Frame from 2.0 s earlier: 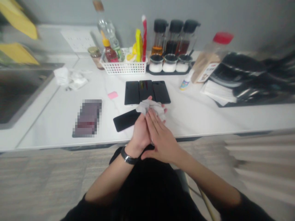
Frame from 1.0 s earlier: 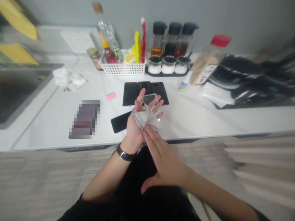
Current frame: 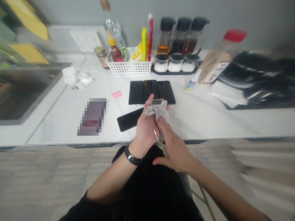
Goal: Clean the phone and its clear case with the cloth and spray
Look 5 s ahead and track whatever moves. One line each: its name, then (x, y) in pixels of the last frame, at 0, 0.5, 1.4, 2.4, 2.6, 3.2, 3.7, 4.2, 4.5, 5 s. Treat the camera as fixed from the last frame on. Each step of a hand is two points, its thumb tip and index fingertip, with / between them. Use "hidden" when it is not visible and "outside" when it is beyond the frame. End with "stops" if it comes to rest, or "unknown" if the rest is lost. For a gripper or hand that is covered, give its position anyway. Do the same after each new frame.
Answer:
white cleaning cloth: (158, 112) (154, 108) (161, 104) (150, 112) (160, 129) (201, 123) (196, 121) (195, 120) (196, 120) (206, 124)
clear phone case: (157, 122) hidden hidden (154, 119) (162, 108) (180, 122) (171, 122) stops
pink phone with black screen: (131, 119) (131, 119) (131, 119) (131, 119) (131, 119) (131, 119) (139, 120) (131, 122) (129, 122) (131, 124)
right hand: (146, 170)/(157, 123) (145, 169)/(156, 117) (144, 159)/(158, 113) (141, 161)/(150, 122) (171, 145)/(162, 135) (213, 124)/(212, 114) (197, 129)/(198, 116) (198, 126)/(198, 114) (198, 126)/(198, 114) (210, 120)/(206, 118)

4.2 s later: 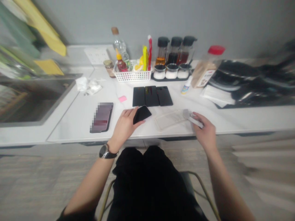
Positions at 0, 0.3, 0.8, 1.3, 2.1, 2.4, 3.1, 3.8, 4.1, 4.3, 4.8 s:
white cleaning cloth: (191, 117) (191, 117) (199, 120) (165, 109) (149, 114) (154, 111) (150, 106) (146, 125) (152, 112) (150, 126) (151, 112)
pink phone with black screen: (138, 116) (137, 114) (138, 116) (150, 121) (148, 118) (148, 118) (148, 123) (148, 117) stops
left hand: (144, 121)/(139, 107) (142, 120)/(136, 104) (130, 106)/(144, 107) (145, 112)/(157, 112) (143, 111)/(152, 110) (144, 111)/(153, 109) (146, 111)/(151, 112) (143, 111)/(154, 109) (143, 110)/(154, 108) (141, 109)/(154, 107) (141, 109)/(150, 105)
right hand: (193, 123)/(193, 113) (193, 122)/(193, 113) (202, 116)/(199, 115) (166, 109)/(160, 103) (144, 138)/(144, 118) (149, 133)/(148, 111) (146, 139)/(145, 112) (147, 150)/(140, 126) (147, 139)/(144, 114) (147, 150)/(142, 128) (144, 127)/(146, 106)

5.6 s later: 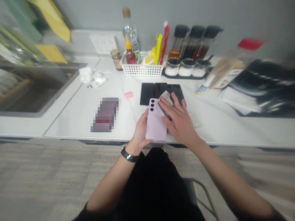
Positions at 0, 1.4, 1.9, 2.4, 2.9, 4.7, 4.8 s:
white cleaning cloth: (165, 103) (166, 115) (161, 123) (158, 124) (165, 125) (160, 123) (158, 129)
left hand: (150, 109)/(159, 109) (151, 110)/(163, 109) (152, 110)/(162, 110) (151, 110)/(164, 110) (152, 110)/(164, 110) (153, 112)/(163, 114) (153, 111)/(166, 115)
right hand: (162, 118)/(158, 103) (160, 138)/(161, 114) (157, 142)/(155, 119) (155, 144)/(152, 123) (156, 147)/(159, 123) (149, 156)/(154, 125) (151, 162)/(153, 131)

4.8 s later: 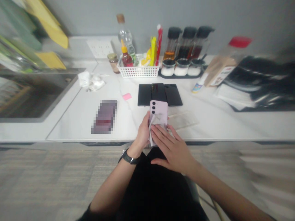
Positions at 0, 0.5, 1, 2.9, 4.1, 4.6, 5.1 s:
white cleaning cloth: (156, 128) (163, 99) (158, 85) (159, 101) (156, 111) (168, 89) (158, 100)
pink phone with black screen: (158, 121) (157, 114) (155, 98) hidden (158, 98) (158, 99) hidden
left hand: (151, 111)/(163, 114) (151, 103)/(162, 102) (149, 87)/(160, 85) unknown
right hand: (150, 160)/(151, 130) (153, 135)/(155, 106) (155, 114)/(150, 91) (165, 115)/(157, 105) (161, 120)/(154, 113) (170, 95)/(163, 91) (165, 111)/(157, 107)

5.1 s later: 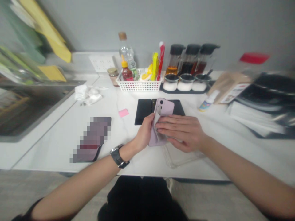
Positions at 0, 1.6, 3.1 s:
white cleaning cloth: (159, 123) (158, 120) (164, 110)
right hand: (167, 138)/(157, 133) (164, 138)/(154, 125) (162, 133)/(154, 114)

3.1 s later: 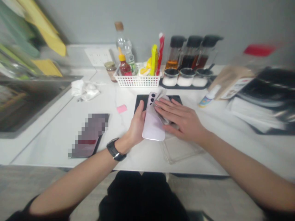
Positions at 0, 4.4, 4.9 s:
white cleaning cloth: (163, 106) (158, 110) (162, 111)
pink phone with black screen: (155, 117) (151, 125) (153, 126)
left hand: (145, 101)/(162, 102) (158, 111)/(159, 119) (160, 112)/(163, 121)
right hand: (160, 129)/(153, 110) (161, 132)/(152, 116) (169, 117)/(158, 108)

